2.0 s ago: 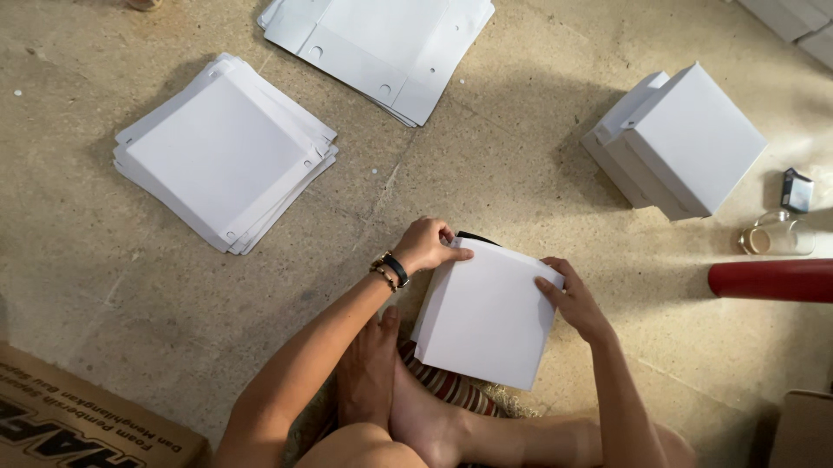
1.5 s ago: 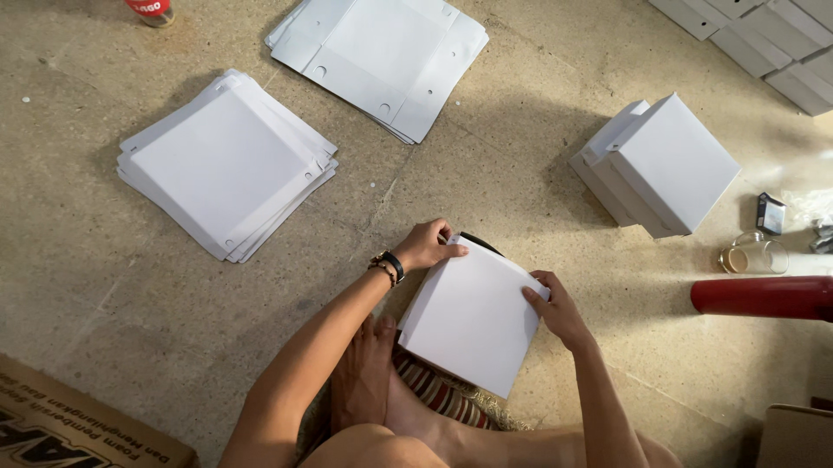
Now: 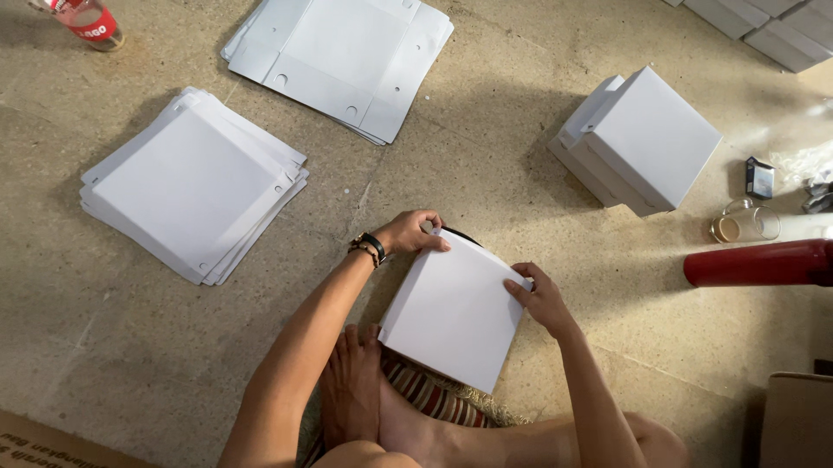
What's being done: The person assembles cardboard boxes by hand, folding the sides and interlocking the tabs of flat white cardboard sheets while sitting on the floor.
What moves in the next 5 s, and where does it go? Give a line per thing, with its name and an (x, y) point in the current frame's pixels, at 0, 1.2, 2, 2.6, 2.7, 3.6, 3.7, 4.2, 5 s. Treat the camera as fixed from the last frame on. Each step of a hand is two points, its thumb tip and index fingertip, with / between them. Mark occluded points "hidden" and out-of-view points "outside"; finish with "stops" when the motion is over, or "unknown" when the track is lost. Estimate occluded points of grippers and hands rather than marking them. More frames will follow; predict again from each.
white cardboard box with lid: (454, 309) (457, 317) (457, 317) (457, 319) (456, 320) (459, 327) (460, 325) (461, 322) (465, 309)
left hand: (446, 247)/(436, 233) (454, 264)/(441, 245) (449, 258)/(437, 241) (452, 252)/(439, 244) (451, 254)/(439, 243) (445, 261)/(429, 251) (445, 259)/(427, 249) (445, 263)/(428, 246) (446, 261)/(423, 251)
right hand: (505, 281)/(511, 272) (504, 284)/(509, 271) (500, 285)/(507, 271) (500, 283)/(508, 271) (500, 284)/(508, 271) (500, 287)/(503, 279) (504, 284)/(506, 280) (506, 286)/(508, 281) (474, 262)/(478, 240)

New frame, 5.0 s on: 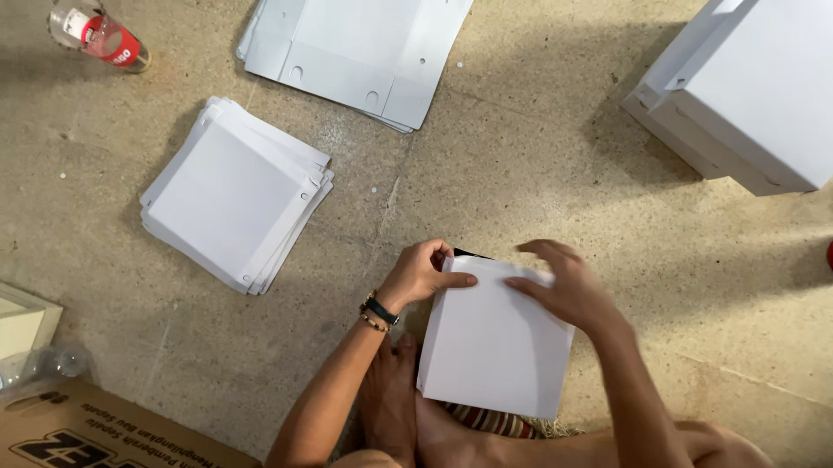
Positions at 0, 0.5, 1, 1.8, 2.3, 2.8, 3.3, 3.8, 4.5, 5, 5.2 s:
white cardboard box with lid: (497, 335) (493, 336) (492, 332) (497, 333) (500, 332) (496, 330) (513, 316) (506, 321) outside hidden hidden
left hand: (475, 281)/(451, 264) (470, 285)/(444, 260) (468, 283)/(441, 256) (451, 303)/(421, 294) (448, 293)/(440, 295) (456, 332)/(409, 278) (483, 342)/(443, 284) (483, 359)/(443, 294) (450, 368)/(447, 334) (439, 332)/(444, 326) (429, 323)/(437, 322)
right hand: (507, 283)/(516, 251) (452, 267)/(446, 247) (455, 262)/(447, 250) (457, 259)/(455, 248) (456, 256)/(455, 245) (523, 297)/(556, 260) (542, 349)/(596, 323) (556, 367)/(571, 348) outside unknown

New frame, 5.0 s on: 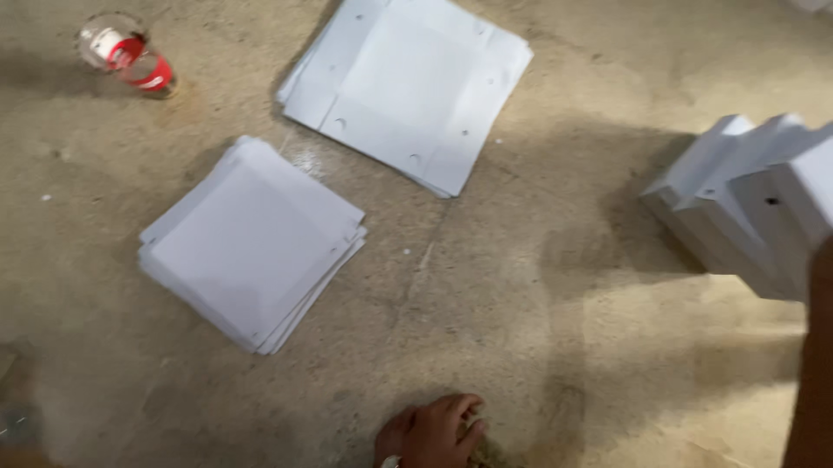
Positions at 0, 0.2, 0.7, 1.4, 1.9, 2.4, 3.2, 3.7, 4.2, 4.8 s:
white and grey cardboard box blank: (406, 85) (406, 85) (405, 85) (551, 238) (556, 381) (560, 361) (528, 307) (576, 356) (597, 370) (601, 369)
left hand: (486, 414)/(483, 403) (477, 403)/(478, 399) (458, 403)/(464, 402) (417, 396)/(376, 347) (501, 452)/(510, 402) outside/(581, 421) (581, 383)/(577, 379) (623, 414)/(621, 404) (622, 447)/(644, 439) (625, 456)/(660, 445)

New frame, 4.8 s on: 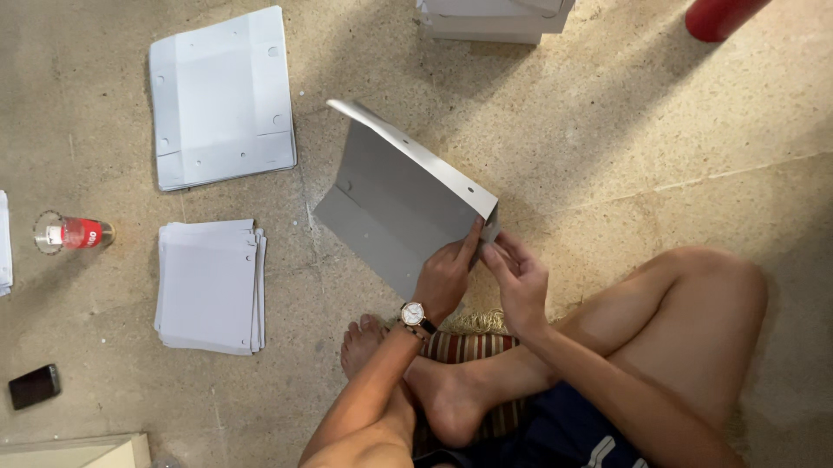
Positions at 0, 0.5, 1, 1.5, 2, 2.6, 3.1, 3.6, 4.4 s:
white and grey cardboard box blank: (406, 202) (405, 199) (403, 198) (401, 207) (399, 220) (389, 216) (408, 211) (422, 189) (441, 185)
left hand: (473, 251)/(484, 224) (422, 269)/(425, 234) (429, 327)/(430, 272) (454, 300)/(436, 258) (436, 256)/(441, 258) (432, 263)/(449, 252) (446, 294)/(459, 268) (405, 273)/(411, 278) (448, 298)/(436, 279)
right hand: (487, 248)/(489, 236) (506, 232)/(523, 212) (451, 276)/(457, 267) (457, 273)/(462, 267) (451, 284)/(446, 260) (450, 306)/(442, 266) (455, 266)/(471, 255) (480, 255)/(482, 262) (492, 239)/(494, 246)

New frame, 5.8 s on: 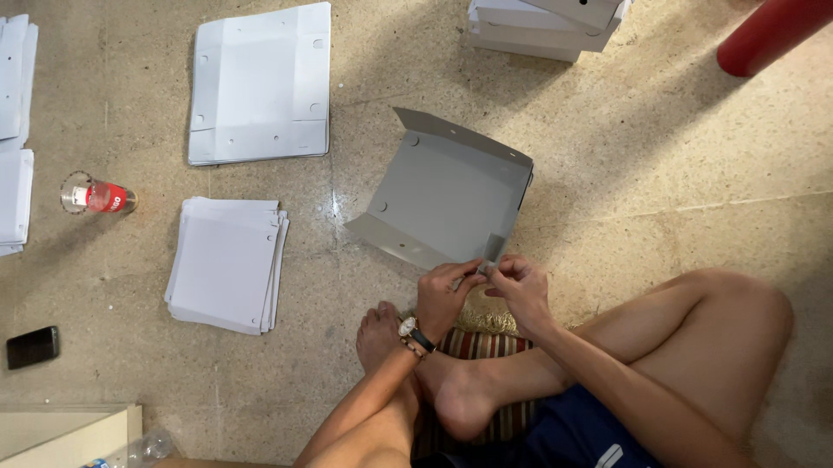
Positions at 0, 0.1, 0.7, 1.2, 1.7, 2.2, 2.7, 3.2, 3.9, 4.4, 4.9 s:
white and grey cardboard box blank: (445, 195) (446, 195) (439, 202) (434, 206) (417, 226) (436, 215) (463, 235) (441, 192) (450, 185) (424, 241) (427, 237)
left hand: (485, 274)/(480, 259) (486, 274)/(482, 260) (490, 273)/(490, 263) (486, 274)/(487, 267) (454, 303)/(447, 249) (454, 282)/(453, 278) (477, 299)/(479, 296) (441, 255)/(444, 258) (447, 249)/(444, 254) (468, 267)/(456, 267) (479, 268)/(469, 261)
right hand: (484, 265)/(489, 272) (485, 265)/(489, 271) (497, 260)/(493, 268) (493, 269)/(486, 271) (513, 243)/(513, 237) (483, 271)/(509, 258) (507, 239)/(512, 251) (486, 291)/(493, 271) (491, 279)/(491, 264) (501, 276)/(495, 267) (491, 277)/(494, 270)

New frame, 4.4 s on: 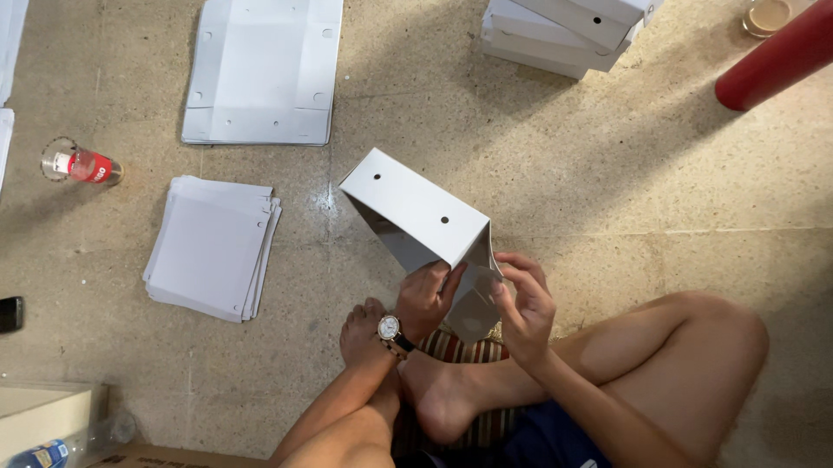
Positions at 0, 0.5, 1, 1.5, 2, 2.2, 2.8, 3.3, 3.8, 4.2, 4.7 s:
white and grey cardboard box blank: (423, 241) (427, 237) (430, 234) (426, 228) (433, 195) (432, 194) (428, 206) (425, 207) (415, 218) stops
left hand: (464, 271)/(453, 269) (476, 273)/(467, 264) (480, 289)/(483, 271) (478, 282)/(491, 246) (455, 281)/(441, 251) (460, 275)/(458, 260) (444, 270)/(447, 253) (451, 269)/(452, 251) (452, 269)/(454, 251) (455, 276)/(462, 256) (453, 288)/(463, 261)
right hand: (498, 283)/(492, 273) (487, 283)/(490, 276) (488, 277)/(492, 277) (495, 284)/(504, 236) (507, 255)/(514, 237) (474, 263)/(478, 259) (463, 273)/(463, 268) (460, 273)/(460, 269) (459, 277)/(457, 272) (456, 284)/(453, 275) (462, 286)/(458, 284)

